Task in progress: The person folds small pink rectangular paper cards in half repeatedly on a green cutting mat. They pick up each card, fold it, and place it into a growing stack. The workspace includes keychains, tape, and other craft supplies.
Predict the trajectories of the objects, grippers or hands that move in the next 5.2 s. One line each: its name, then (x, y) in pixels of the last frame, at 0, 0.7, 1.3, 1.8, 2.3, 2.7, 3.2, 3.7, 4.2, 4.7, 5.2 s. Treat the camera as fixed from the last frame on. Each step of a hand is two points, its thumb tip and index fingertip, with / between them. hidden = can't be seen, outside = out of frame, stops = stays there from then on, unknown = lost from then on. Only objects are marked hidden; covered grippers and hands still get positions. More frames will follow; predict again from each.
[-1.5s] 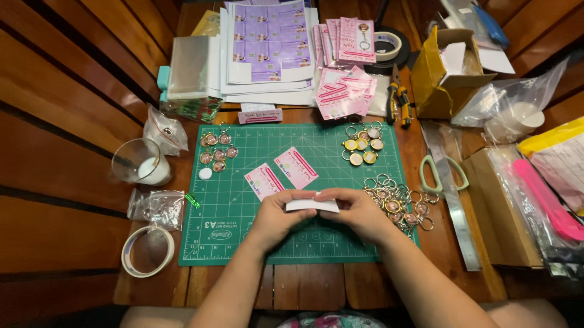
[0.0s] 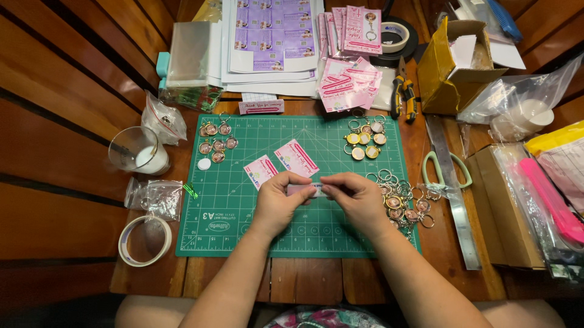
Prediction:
small pink paper card: (312, 190) (312, 189) (311, 198) (309, 200) (311, 200) (314, 200) (309, 200) (315, 199) (309, 201) (311, 199) (294, 188)
left hand: (315, 189)/(309, 181) (313, 185)/(308, 178) (304, 198)/(305, 193) (303, 202)/(302, 198) (301, 207)/(303, 198) (308, 207)/(307, 199) (288, 209)/(277, 192) (316, 204)/(306, 182) (291, 211)/(284, 187) (301, 206)/(297, 205) (284, 185)/(279, 185)
right hand: (323, 187)/(323, 177) (324, 188)/(324, 178) (322, 196)/(319, 191) (321, 201)/(321, 199) (318, 204)/(322, 198) (332, 203)/(323, 199) (332, 203)/(321, 200) (331, 205)/(324, 201) (332, 204)/(322, 200) (332, 206)/(323, 195) (316, 194)/(311, 184)

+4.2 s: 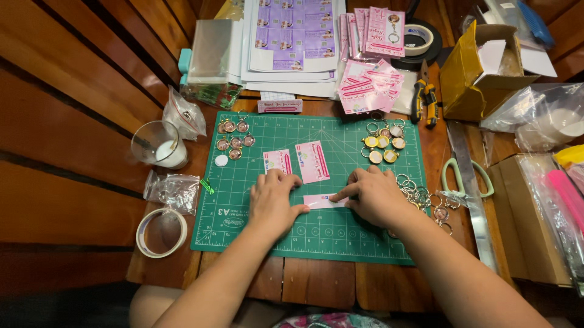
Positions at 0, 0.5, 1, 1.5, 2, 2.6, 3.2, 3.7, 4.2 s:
small pink paper card: (325, 201) (327, 200) (314, 188) (285, 98) (280, 104) stops
small pink paper card: (312, 161) (312, 161) (312, 161) (312, 161) (312, 161) (317, 163) (328, 170) (326, 179) (321, 175)
left hand: (306, 211)/(300, 186) (316, 206)/(313, 205) (301, 185)/(296, 185) (295, 184)/(286, 176) (293, 184)/(285, 176) (291, 185)/(284, 179) (327, 182)/(323, 159) (329, 198)/(324, 174) (322, 179)/(317, 161)
right hand: (348, 206)/(337, 201) (347, 208)/(339, 196) (333, 195)/(328, 185) (303, 99)/(303, 90) (306, 130)/(300, 119) (318, 158)/(320, 147) (345, 175)/(342, 163) (329, 195)/(330, 175) (331, 182)/(333, 164)

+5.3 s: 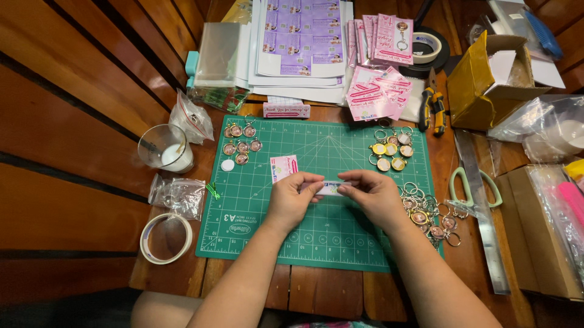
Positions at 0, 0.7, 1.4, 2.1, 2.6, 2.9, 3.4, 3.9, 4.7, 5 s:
small pink paper card: (330, 188) (338, 180) (335, 171) (331, 174) (333, 174) (336, 174) (337, 173) (335, 173) (337, 168) (319, 171)
left hand: (322, 183)/(324, 178) (328, 177)/(330, 168) (327, 171)/(328, 166) (329, 176)/(330, 170) (327, 176)/(330, 171) (329, 176)/(330, 171) (335, 178)/(325, 169) (317, 178)/(317, 164) (318, 168)/(315, 170) (300, 177)/(299, 175)
right hand: (339, 190)/(340, 177) (349, 180)/(350, 170) (345, 172)/(343, 165) (334, 176)/(339, 172) (352, 178)/(343, 171) (355, 177)/(342, 171) (356, 177)/(344, 173) (357, 177)/(344, 173) (347, 180)/(341, 161) (333, 173)/(331, 160)

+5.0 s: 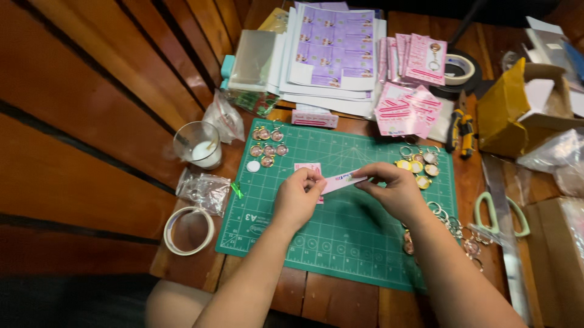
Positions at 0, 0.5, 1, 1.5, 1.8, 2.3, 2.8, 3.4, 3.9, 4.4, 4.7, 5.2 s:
small pink paper card: (344, 180) (332, 113) (314, 116) stops
small pink paper card: (308, 173) (308, 173) (308, 173) (302, 181) (305, 180) (338, 171) (356, 182) (351, 184) (348, 188) (350, 188) (350, 188) (351, 183)
left hand: (324, 184)/(322, 182) (308, 196)/(294, 176) (307, 194)/(292, 173) (308, 195)/(294, 174) (308, 191)/(292, 170) (339, 181)/(330, 158) (352, 194)/(349, 179) (349, 190)/(338, 164) (348, 187)/(344, 179) (345, 186)/(342, 179) (343, 185)/(342, 178) (338, 182)/(340, 175)
right hand: (357, 184)/(357, 171) (343, 119)/(349, 105) (330, 120)/(330, 114) (306, 183)/(303, 157) (318, 175)/(319, 164) (364, 179)/(361, 169) (366, 197)/(367, 180) (358, 191)/(364, 176) (355, 190)/(358, 179) (358, 190)/(360, 175) (360, 191)/(360, 180) (359, 185)/(359, 177)

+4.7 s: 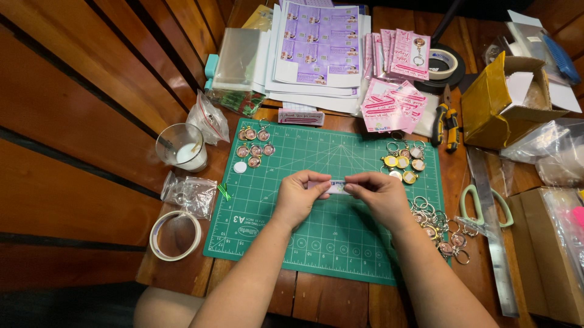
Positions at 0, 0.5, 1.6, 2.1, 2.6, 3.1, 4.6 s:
small pink paper card: (334, 187) (336, 181) (329, 181) (331, 181) (331, 182) (338, 183) (322, 174)
left hand: (330, 183)/(329, 176) (325, 180)/(327, 173) (321, 180)/(320, 176) (323, 181)/(323, 178) (321, 181)/(324, 179) (340, 185)/(327, 179) (306, 164)/(298, 175)
right hand: (347, 188)/(347, 178) (347, 182)/(346, 175) (345, 179)/(339, 176) (334, 182)/(338, 178) (350, 186)/(342, 178) (352, 187)/(342, 179) (333, 193)/(336, 176)

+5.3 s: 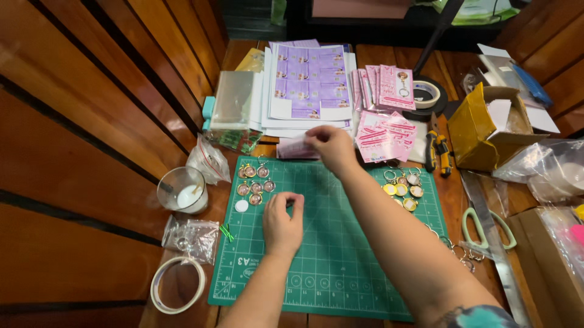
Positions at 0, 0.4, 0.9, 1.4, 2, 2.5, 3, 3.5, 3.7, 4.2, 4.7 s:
loose bunch of pink cards: (385, 138) (385, 138) (382, 137) (384, 136) (397, 112) (341, 271) (327, 265) (337, 267) (337, 266) (344, 275) (344, 275)
small pink paper card: hidden hidden hidden hidden hidden hidden hidden (341, 259) (342, 259) (355, 223) (357, 214)
left hand: (302, 197)/(297, 199) (307, 200)/(298, 200) (306, 206)/(299, 201) (306, 206)/(298, 200) (306, 206)/(298, 202) (302, 202)/(294, 199) (286, 217)/(280, 211) (328, 259)/(327, 243) (328, 262)/(326, 243) (348, 231)/(337, 200) (357, 227)/(351, 206)
right hand: (305, 140)/(306, 134) (319, 144)/(323, 133) (380, 144)/(412, 116) (385, 143)/(414, 122) (388, 119)/(399, 110) (343, 273)/(341, 258) (342, 262)/(334, 228) (348, 276)/(353, 240) (350, 274)/(355, 243) (367, 223)/(363, 217) (364, 231)/(365, 202)

